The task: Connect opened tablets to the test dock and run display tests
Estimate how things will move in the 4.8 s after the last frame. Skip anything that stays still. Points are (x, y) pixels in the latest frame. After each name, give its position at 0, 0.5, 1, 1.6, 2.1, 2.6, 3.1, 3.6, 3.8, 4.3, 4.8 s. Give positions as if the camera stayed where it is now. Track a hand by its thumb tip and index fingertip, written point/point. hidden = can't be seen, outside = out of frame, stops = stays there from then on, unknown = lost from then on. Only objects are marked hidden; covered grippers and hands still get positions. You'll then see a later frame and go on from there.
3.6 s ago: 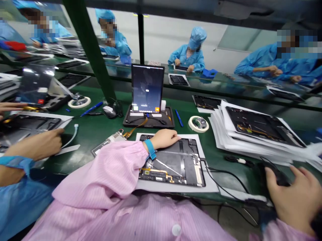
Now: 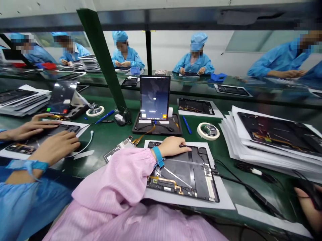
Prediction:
blue pen: (187, 125) (187, 125) (187, 125) (187, 125) (198, 136) (220, 156) (225, 162) (226, 162) (231, 161) (182, 130) (182, 130)
black USB adapter cable: (247, 187) (247, 187) (247, 187) (231, 161) hidden hidden hidden hidden hidden hidden hidden
left hand: (192, 150)/(183, 149) (192, 150)/(183, 148) (192, 150)/(183, 148) (191, 151)/(184, 149) (139, 114)/(137, 110) (153, 123)/(150, 121) (165, 160)/(159, 157) (161, 159)/(157, 160) (159, 159)/(158, 161) (161, 158)/(160, 160) (162, 158)/(161, 160)

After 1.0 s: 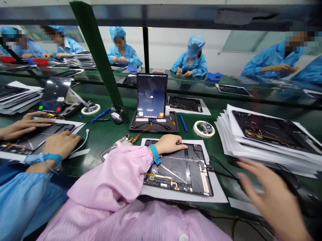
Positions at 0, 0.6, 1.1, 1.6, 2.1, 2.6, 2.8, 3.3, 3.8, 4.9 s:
opened tablet on white paper sheet: (176, 167) (176, 167) (176, 167) (176, 167) (176, 167) (176, 167) (176, 167) (176, 167) (176, 167) (196, 93)
blue pen: (183, 123) (183, 123) (194, 133) (215, 153) (220, 159) (221, 159) (226, 158) (179, 128) stops
orange flex ribbon cable: (137, 136) (137, 136) (137, 136) (137, 136) hidden hidden hidden hidden hidden (154, 117)
black USB adapter cable: (231, 177) (226, 157) hidden hidden hidden hidden hidden hidden hidden hidden
left hand: (188, 147)/(179, 146) (187, 148)/(181, 146) (136, 113)/(135, 108) (151, 121)/(148, 119) (162, 158)/(156, 155) (158, 157)/(155, 158) (156, 157)/(155, 159) (158, 156)/(157, 158) (159, 156)/(159, 157) (151, 115)/(151, 116)

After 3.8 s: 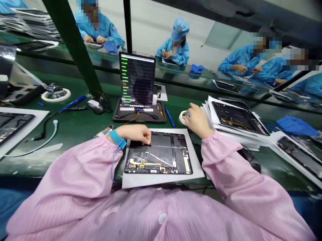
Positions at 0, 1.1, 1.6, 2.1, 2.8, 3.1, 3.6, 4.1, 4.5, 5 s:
opened tablet on white paper sheet: (158, 153) (184, 80) hidden hidden hidden hidden hidden hidden hidden hidden
opened tablet on white paper sheet: (238, 118) (238, 118) (238, 118) (238, 118) (222, 73) (179, 143) (162, 154) stops
orange flex ribbon cable: hidden (142, 104) (141, 113) (141, 113) (144, 108) hidden hidden hidden hidden hidden
left hand: (149, 144)/(148, 145) (138, 101)/(139, 103) (145, 109)/(147, 110) (145, 109)/(147, 110) (143, 108)/(145, 109) (138, 103)/(139, 104) (150, 139)/(150, 139) (146, 143)/(149, 145) stops
right hand: (182, 117)/(182, 116) (197, 81)/(196, 86) unknown

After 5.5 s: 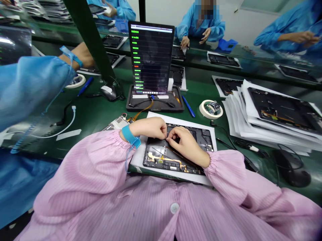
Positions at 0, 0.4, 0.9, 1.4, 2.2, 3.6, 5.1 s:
left hand: (162, 138)/(164, 140) (166, 140)/(164, 140) (165, 140)/(164, 140) (164, 138)/(165, 139) (159, 87)/(156, 73) (192, 130)/(185, 129) (196, 128)/(185, 131)
right hand: (169, 139)/(170, 140) (169, 139)/(170, 140) (169, 139)/(171, 140) (170, 139)/(171, 140) (171, 137)/(172, 139) (221, 153)/(219, 153) (218, 157)/(212, 152)

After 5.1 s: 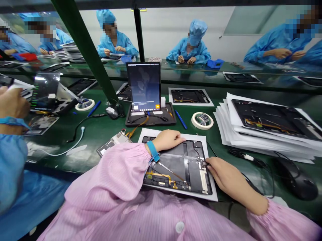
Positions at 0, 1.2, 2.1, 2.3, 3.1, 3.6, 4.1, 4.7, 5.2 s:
thin black test cable with plug: (208, 164) (210, 165) (209, 161) (209, 160) (210, 161) (208, 161) (213, 165) (211, 142) (209, 150)
left hand: (186, 139)/(178, 142) (186, 140)/(178, 143) (139, 108)/(136, 104) (144, 112)/(142, 104) (149, 105)/(149, 94) (175, 123)/(174, 123) (185, 140)/(178, 142) stops
right hand: (210, 166)/(204, 162) (212, 167)/(206, 162) (209, 166)/(206, 160) (209, 166)/(206, 160) (208, 165)/(206, 160) (209, 166)/(205, 160) (210, 163)/(206, 155) (209, 145)/(208, 135) (241, 148)/(235, 132)

